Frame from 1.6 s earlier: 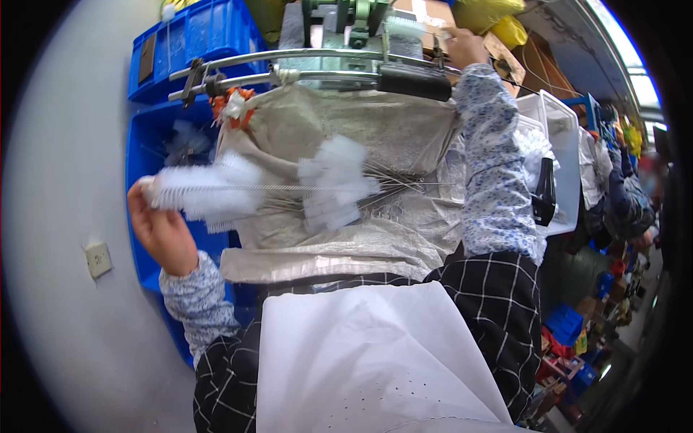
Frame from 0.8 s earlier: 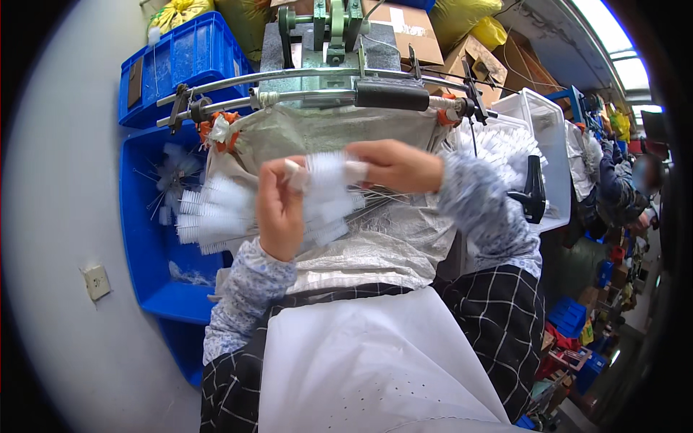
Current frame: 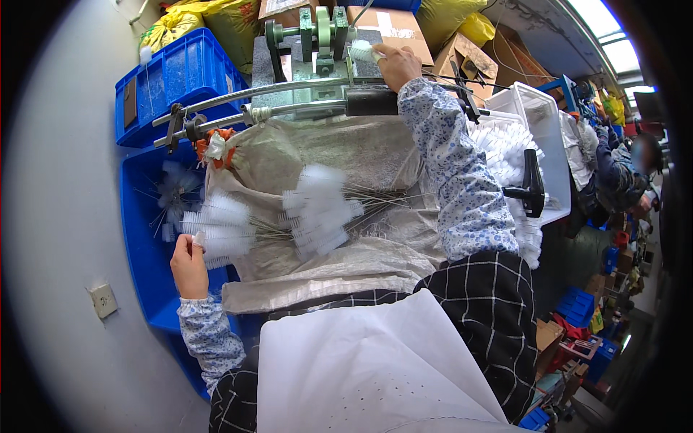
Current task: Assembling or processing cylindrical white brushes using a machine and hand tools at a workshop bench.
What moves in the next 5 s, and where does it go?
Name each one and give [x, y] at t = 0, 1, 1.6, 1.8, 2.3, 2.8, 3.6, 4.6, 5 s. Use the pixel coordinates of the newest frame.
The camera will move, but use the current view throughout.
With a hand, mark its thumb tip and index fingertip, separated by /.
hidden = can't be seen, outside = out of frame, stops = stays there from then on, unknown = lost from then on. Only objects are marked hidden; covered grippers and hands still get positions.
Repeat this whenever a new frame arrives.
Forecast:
white bottle brush: [364, 51] [334, 47] [349, 47] [361, 46] [395, 41] hidden hidden hidden hidden
white bottle brush: [222, 238] [147, 246] [161, 234] [175, 215] [249, 193] [365, 63] [362, 49] [351, 46] [306, 49]
white bottle brush: hidden hidden hidden hidden hidden hidden [207, 213] [155, 239] [161, 233]
left hand: [197, 239]/[196, 243] [113, 258]/[105, 243] [124, 239]/[120, 224] [135, 225]/[133, 210] [202, 186]/[205, 176] [220, 193]/[206, 177] [179, 214]/[176, 207] [112, 266]/[107, 242] [114, 259]/[108, 235]
right hand: [381, 58]/[376, 47] [361, 60]/[364, 51] [384, 61]/[385, 52] [399, 49]/[403, 41] [437, 65]/[426, 60] [383, 77]/[372, 68] [381, 56]/[374, 45] [380, 61]/[383, 47] [342, 60]/[342, 53]

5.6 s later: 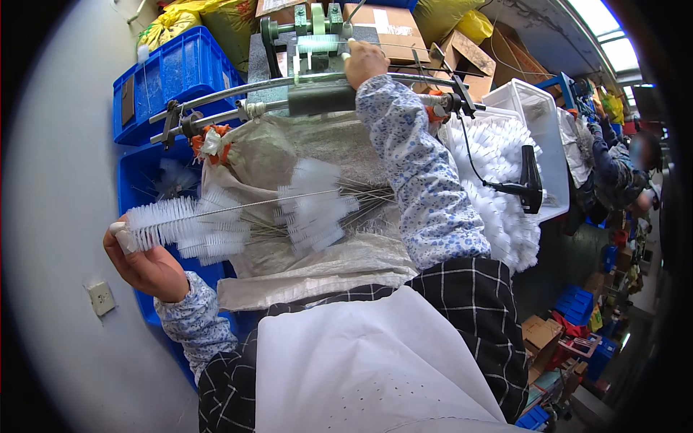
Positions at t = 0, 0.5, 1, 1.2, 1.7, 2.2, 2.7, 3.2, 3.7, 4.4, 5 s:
white bottle brush: [319, 44] [295, 46] [313, 45] [350, 42] [362, 41] [382, 44] [375, 123] [333, 148] stops
white bottle brush: [165, 223] [170, 216] [164, 231] [163, 228] [175, 245] [215, 248] [313, 243] [280, 239] [357, 77] [357, 45] [360, 43]
white bottle brush: hidden hidden hidden hidden hidden hidden hidden hidden hidden [206, 255] [177, 226]
left hand: [119, 246]/[115, 223] [122, 240]/[118, 214] [115, 254]/[113, 229] [116, 252]/[114, 228] [132, 268]/[127, 246] [170, 261]/[171, 234] [275, 241]/[271, 219] [238, 239]/[234, 217] [190, 227]/[181, 215] [185, 257]/[186, 260] [149, 222]/[150, 220]
right hand: [351, 56]/[351, 49] [330, 55]/[328, 51] [347, 57]/[348, 48] [378, 57]/[381, 46] [409, 44]/[408, 34] [434, 65]/[425, 62] [423, 190]/[406, 195] [397, 186]/[386, 172] [379, 96]/[369, 81] [379, 54]/[370, 43] [393, 60]/[398, 45]

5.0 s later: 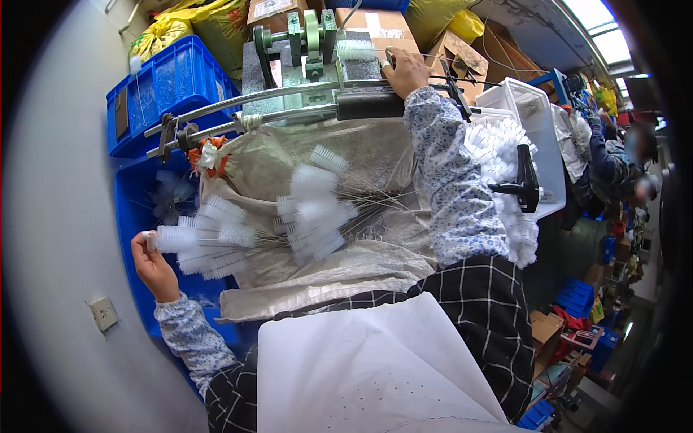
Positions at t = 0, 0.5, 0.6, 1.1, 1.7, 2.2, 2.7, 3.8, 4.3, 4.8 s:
white bottle brush: [356, 50] [321, 52] [307, 52] [340, 51] [375, 43] hidden hidden hidden hidden hidden
white bottle brush: [179, 239] [94, 321] [94, 315] [130, 277] [247, 208] [313, 183] [353, 52] [341, 49] [292, 54] [317, 51]
white bottle brush: hidden hidden hidden hidden hidden hidden [228, 250] [130, 270] [144, 250] [151, 249]
left hand: [150, 236]/[150, 234] [76, 328]/[71, 319] [77, 320]/[72, 309] [101, 272]/[99, 260] [191, 201]/[199, 193] [269, 209]/[267, 200] [212, 254]/[208, 249] [109, 287]/[100, 277] [114, 271]/[107, 257] [120, 267]/[114, 253]
right hand: [389, 66]/[393, 51] [349, 64]/[352, 51] [338, 64]/[340, 53] [382, 66]/[382, 58] [428, 53]/[418, 49] [344, 167]/[330, 160] [373, 60]/[366, 50] [373, 65]/[375, 51] [327, 65]/[328, 58] [346, 65]/[348, 56]

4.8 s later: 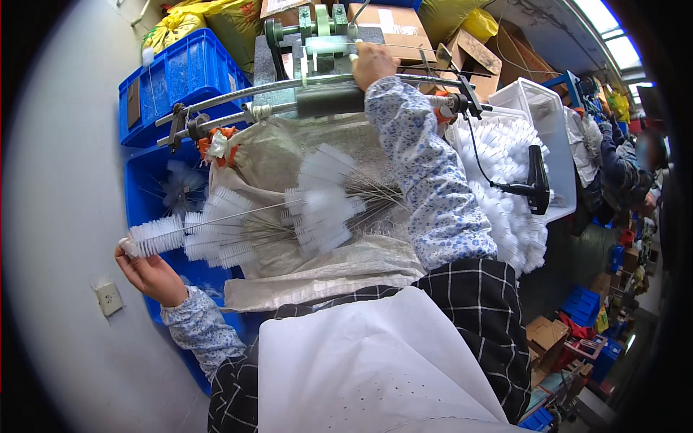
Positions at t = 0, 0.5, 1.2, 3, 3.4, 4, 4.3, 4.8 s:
white bottle brush: [328, 45] [330, 45] [366, 41] [468, 146] [489, 165] [477, 163] [468, 150] [464, 146]
white bottle brush: [158, 236] [187, 247] hidden hidden hidden hidden hidden hidden
blue-handled snips: hidden hidden hidden hidden hidden [512, 200] [473, 200] [470, 194]
left hand: [126, 253]/[121, 239] [161, 250]/[160, 244] [253, 224]/[238, 211] [455, 204]/[453, 192] [460, 217]/[458, 206] [450, 211]/[451, 203] [443, 202]/[443, 193] [443, 199]/[440, 191]
right hand: [357, 60]/[359, 50] [363, 59]/[364, 52] [418, 45]/[406, 39] [434, 97]/[425, 102] [455, 104]/[452, 99] [512, 186]/[514, 181] [460, 210]/[477, 191] [462, 204]/[484, 191]

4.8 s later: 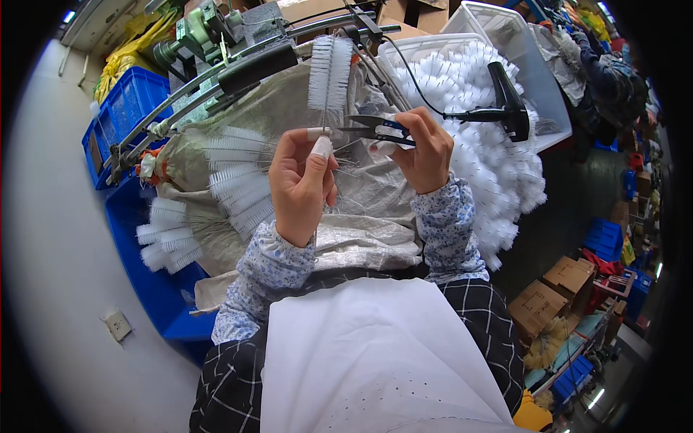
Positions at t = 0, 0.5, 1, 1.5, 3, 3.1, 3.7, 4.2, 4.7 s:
white bottle brush: [330, 75] [334, 77] [338, 79] [335, 77] [235, 125] hidden hidden hidden hidden
blue-handled snips: [379, 130] [366, 124] [365, 125] [374, 129] [411, 52] [398, 42] hidden hidden hidden
right hand: [373, 145]/[397, 120] [363, 139]/[386, 113] [362, 141]/[383, 120] [369, 142]/[392, 121] [402, 62]/[403, 61] [389, 53]/[397, 46] [278, 107]/[272, 95] [192, 212]/[188, 196] [220, 36]/[213, 21]

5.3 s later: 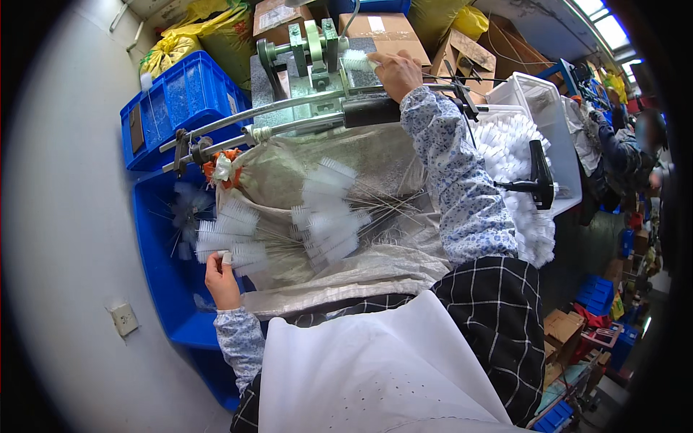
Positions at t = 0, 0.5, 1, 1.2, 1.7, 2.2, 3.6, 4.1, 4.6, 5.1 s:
white bottle brush: [357, 61] [353, 60] [355, 59] [340, 60] [303, 66] [362, 53] hidden hidden hidden hidden
white bottle brush: [248, 255] [161, 278] [181, 257] [176, 260] [188, 253] [203, 219] [352, 61] [355, 58] [309, 65] [343, 62]
white bottle brush: hidden hidden hidden hidden hidden hidden [219, 238] [143, 246] [144, 255] [148, 252]
left hand: [225, 256]/[223, 255] [140, 290]/[133, 279] [150, 272]/[141, 255] [147, 273]/[136, 259] [156, 267]/[146, 250] [171, 233]/[168, 218] [194, 235]/[194, 232] [115, 263]/[111, 250] [116, 274]/[108, 261] [120, 267]/[116, 253]
right hand: [379, 67]/[370, 57] [379, 63]/[364, 54] [384, 73]/[388, 57] [371, 74]/[372, 59] [336, 76]/[338, 65] [404, 54]/[403, 45] [372, 65]/[358, 54] [385, 72]/[389, 56] [342, 73]/[343, 68] [375, 72]/[377, 63]

